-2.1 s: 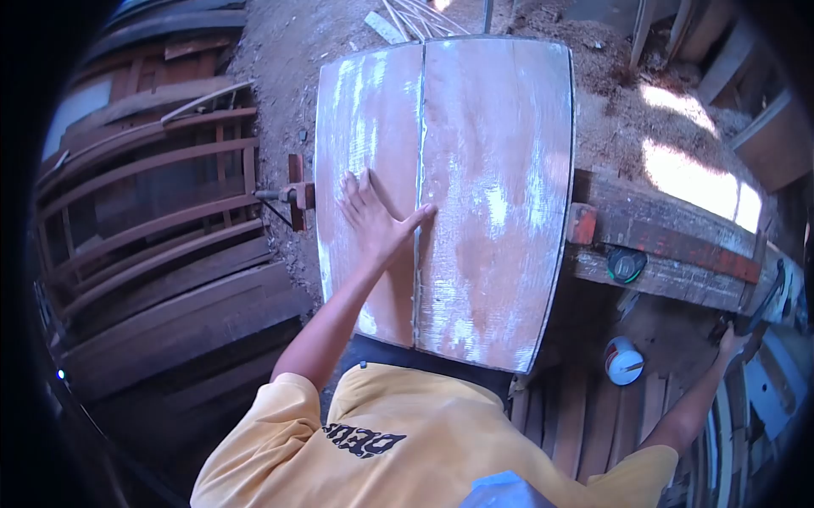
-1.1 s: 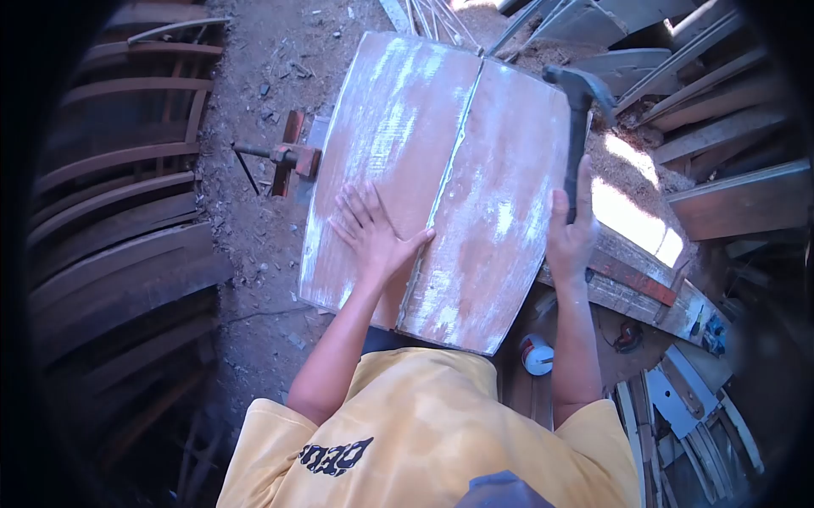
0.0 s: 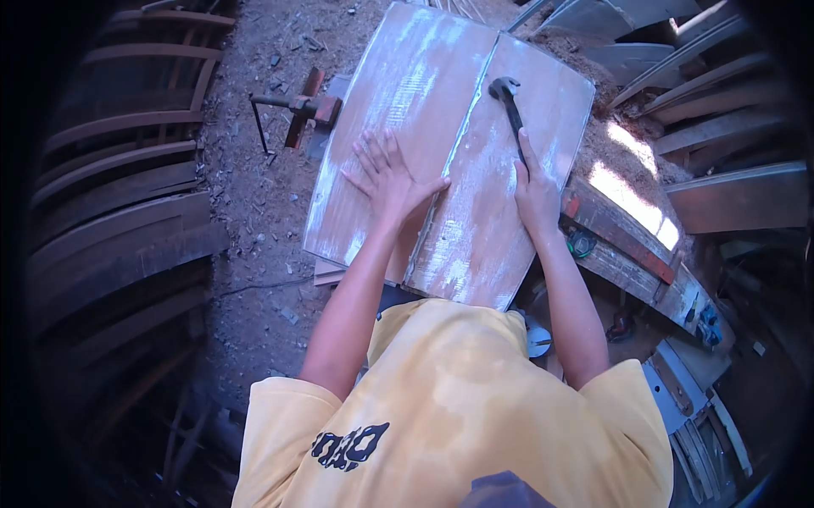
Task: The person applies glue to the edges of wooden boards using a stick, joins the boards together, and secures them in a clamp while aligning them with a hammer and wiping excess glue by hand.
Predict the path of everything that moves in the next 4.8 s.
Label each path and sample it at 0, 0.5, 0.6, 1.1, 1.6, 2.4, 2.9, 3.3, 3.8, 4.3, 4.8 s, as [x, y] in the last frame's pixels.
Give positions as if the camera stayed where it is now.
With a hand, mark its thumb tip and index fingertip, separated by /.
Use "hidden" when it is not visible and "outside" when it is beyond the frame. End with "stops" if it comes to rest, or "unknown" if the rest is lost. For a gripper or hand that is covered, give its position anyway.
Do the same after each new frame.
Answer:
black claw hammer: [514, 114] [516, 162] [515, 195] [446, 279] [430, 279] [443, 207] [480, 88] [498, 63] [630, 250] [625, 270] [631, 270]
left hand: [445, 182]/[382, 130] [424, 200]/[358, 159] [384, 226]/[321, 215] [367, 273]/[402, 256] [373, 270]/[399, 256] [372, 268]/[389, 260] [373, 267]/[356, 265] [375, 265]/[359, 262] [373, 265]/[322, 258] [355, 265]/[299, 249] [236, 146]/[241, 157]
right hand: [521, 164]/[530, 130] [521, 209]/[531, 185] [519, 238]/[528, 228] [476, 307]/[488, 296] [455, 295]/[470, 284] [467, 242]/[484, 236] [490, 118]/[504, 127] [510, 90]/[520, 101] [628, 273]/[636, 274] [634, 276]/[643, 271] [505, 145]/[520, 126]

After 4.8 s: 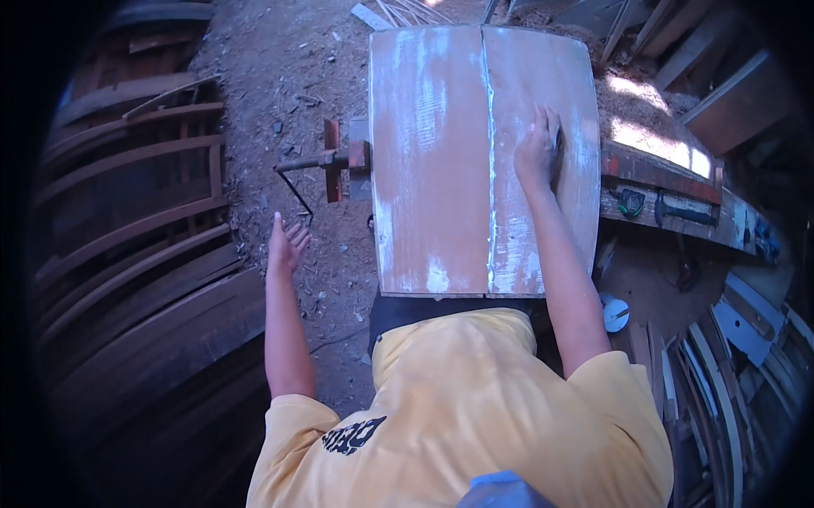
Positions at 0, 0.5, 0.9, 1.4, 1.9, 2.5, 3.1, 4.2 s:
metal clamp crank handle: [295, 193] [303, 197] [295, 184] [266, 132] [257, 195] [263, 202] [282, 211] [297, 211]
left hand: [278, 212]/[285, 222] [319, 195]/[317, 202] [323, 179]/[323, 184] [260, 79]/[260, 78] [220, 223]/[222, 204] [266, 212]/[267, 216] [283, 219]/[281, 218] [294, 197]/[306, 196]
right hand: [536, 132]/[542, 109] [481, 107]/[485, 89] [390, 107]/[400, 80] [392, 104]/[399, 79] [389, 106]/[396, 83] [391, 104]/[403, 77] [391, 102]/[415, 68] [585, 80]/[594, 108]

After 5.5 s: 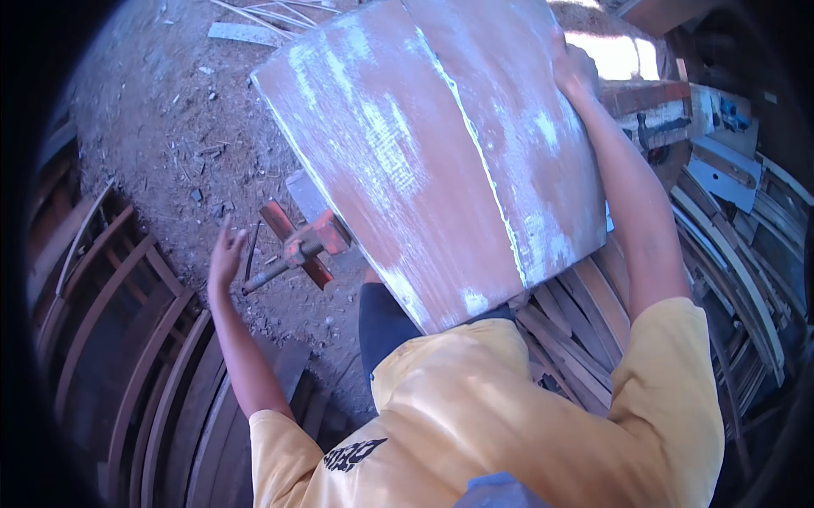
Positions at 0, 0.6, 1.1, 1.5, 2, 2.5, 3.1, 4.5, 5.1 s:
metal clamp crank handle: [251, 254] [259, 281] stops
left hand: [237, 229]/[225, 215] [459, 171]/[428, 133] [430, 136]/[395, 105] [426, 137]/[393, 106] [425, 138]/[392, 107] [425, 139]/[390, 108] [429, 138]/[395, 107] [313, 362]/[300, 348] [225, 370]/[215, 358]
right hand: [555, 28]/[560, 50] [582, 147]/[590, 122] [618, 165]/[623, 146] [471, 28]/outside [495, 69]/[440, 48] [528, 118]/[464, 114] [541, 205]/[502, 211] [508, 300]/[517, 279] [355, 243]/[364, 229]

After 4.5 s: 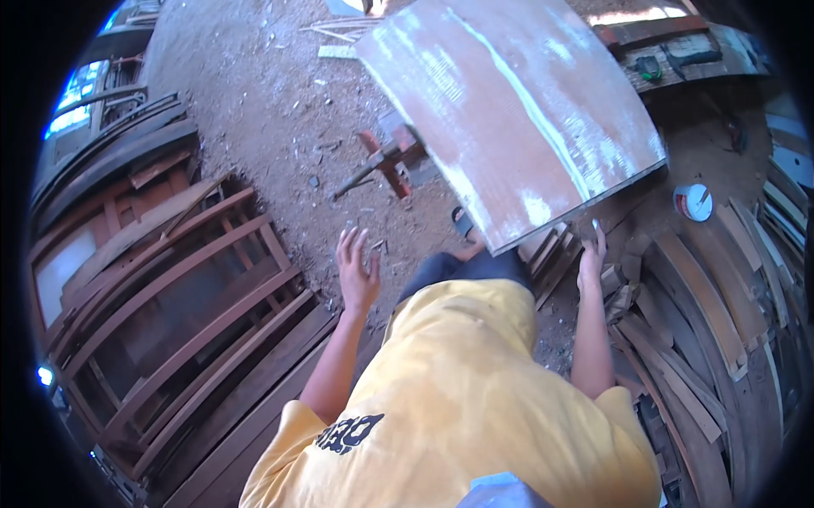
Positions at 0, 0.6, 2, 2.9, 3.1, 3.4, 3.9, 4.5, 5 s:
black claw hammer: [689, 60] [689, 60] [689, 60] [689, 60] [685, 57] [681, 52] [609, 35] [606, 46] [591, 54]
left hand: [376, 257]/[365, 234] [302, 297]/[297, 289] [304, 158]/[302, 139] [467, 97]/[445, 79] [470, 97]/[448, 78] [471, 103]/[445, 80] [473, 101]/[446, 77] [476, 103]/[447, 79] [463, 102]/[437, 78]
right hand: [585, 241]/[593, 221] [438, 185]/[447, 175] [545, 192]/[591, 216] [692, 73]/[689, 55] [693, 67]/[683, 50] [685, 70]/[685, 50] [624, 61]/[617, 37] [615, 66]/[610, 38] [590, 69]/[592, 39]

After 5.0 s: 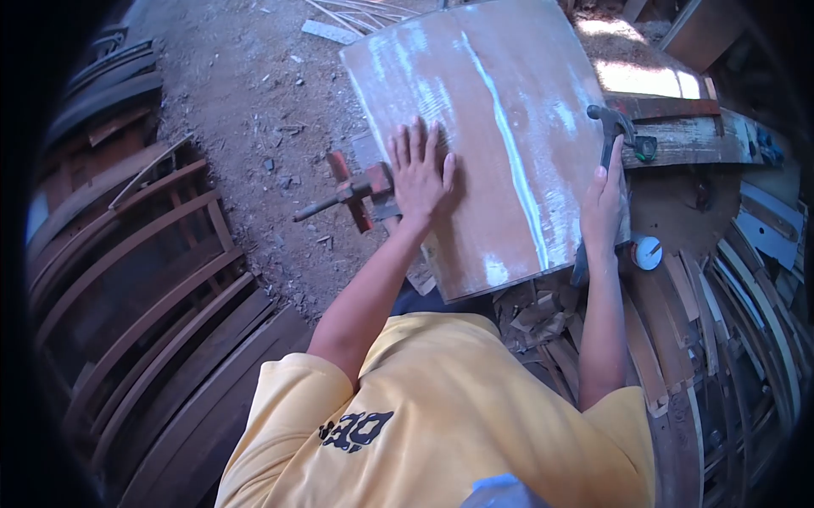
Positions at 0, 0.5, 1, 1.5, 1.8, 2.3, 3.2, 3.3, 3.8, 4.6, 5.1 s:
black claw hammer: [605, 159] [415, 202] [581, 162] [588, 166] [583, 165] [586, 156] [585, 135] stops
metal clamp crank handle: [305, 213] [301, 215] [307, 210] [306, 210] [312, 205] [316, 204] [283, 178] [278, 181] [285, 185] [265, 240] [278, 236]
left hand: [451, 156]/[431, 122] [294, 202]/[295, 204] [317, 190]/[323, 197] [318, 190]/[318, 196] [323, 175]/[321, 181] [328, 173]/[328, 179] [278, 140]/[278, 153] [267, 138]/[269, 152] [259, 119]/[276, 120] [241, 248]/[243, 220] [284, 248]/[286, 252]
right hand: [596, 168]/[612, 136] [420, 222]/[420, 184] [571, 156]/[597, 130] [590, 143]/[617, 122] [588, 149]/[613, 125] [529, 122]/[560, 98] [470, 166]/[542, 123] [472, 165]/[541, 121] [396, 114]/[406, 73] [396, 112]/[403, 73] [376, 109]/[403, 67]

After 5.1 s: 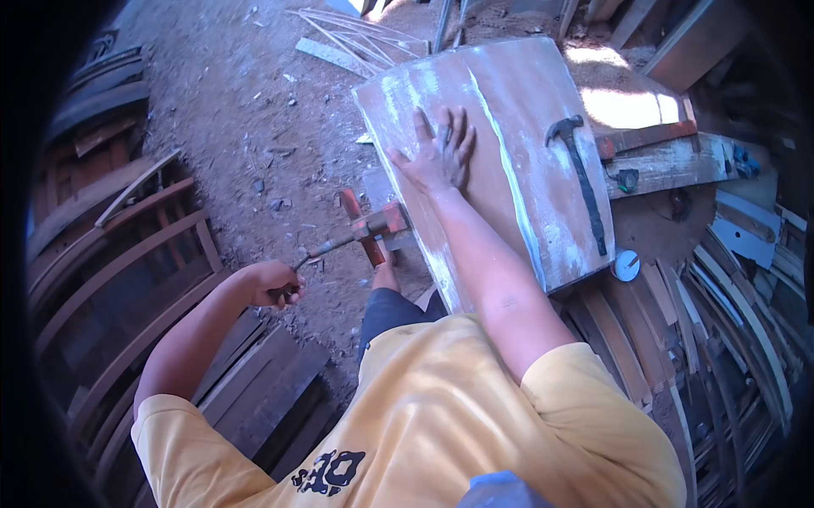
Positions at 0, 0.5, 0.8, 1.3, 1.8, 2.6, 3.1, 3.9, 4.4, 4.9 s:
metal clamp crank handle: [294, 271] [300, 267] [299, 263] [300, 263] [300, 265] [310, 272] [327, 280] [324, 246] stops
left hand: [301, 283]/[303, 287] [302, 273]/[305, 284] [303, 274]/[300, 284] [300, 266]/[296, 283] [301, 270]/[293, 289] [317, 281]/[311, 296] [339, 266]/[342, 268] [315, 240]/[330, 245] [319, 238]/[332, 250] [319, 239]/[331, 252]
right hand: [393, 151]/[420, 111] [524, 102]/[546, 100] [567, 114]/[585, 114] [565, 109]/[575, 94] [583, 91]/[583, 87] [572, 72]/[579, 102] [575, 76]/[583, 100] [588, 88]/[592, 107] stops

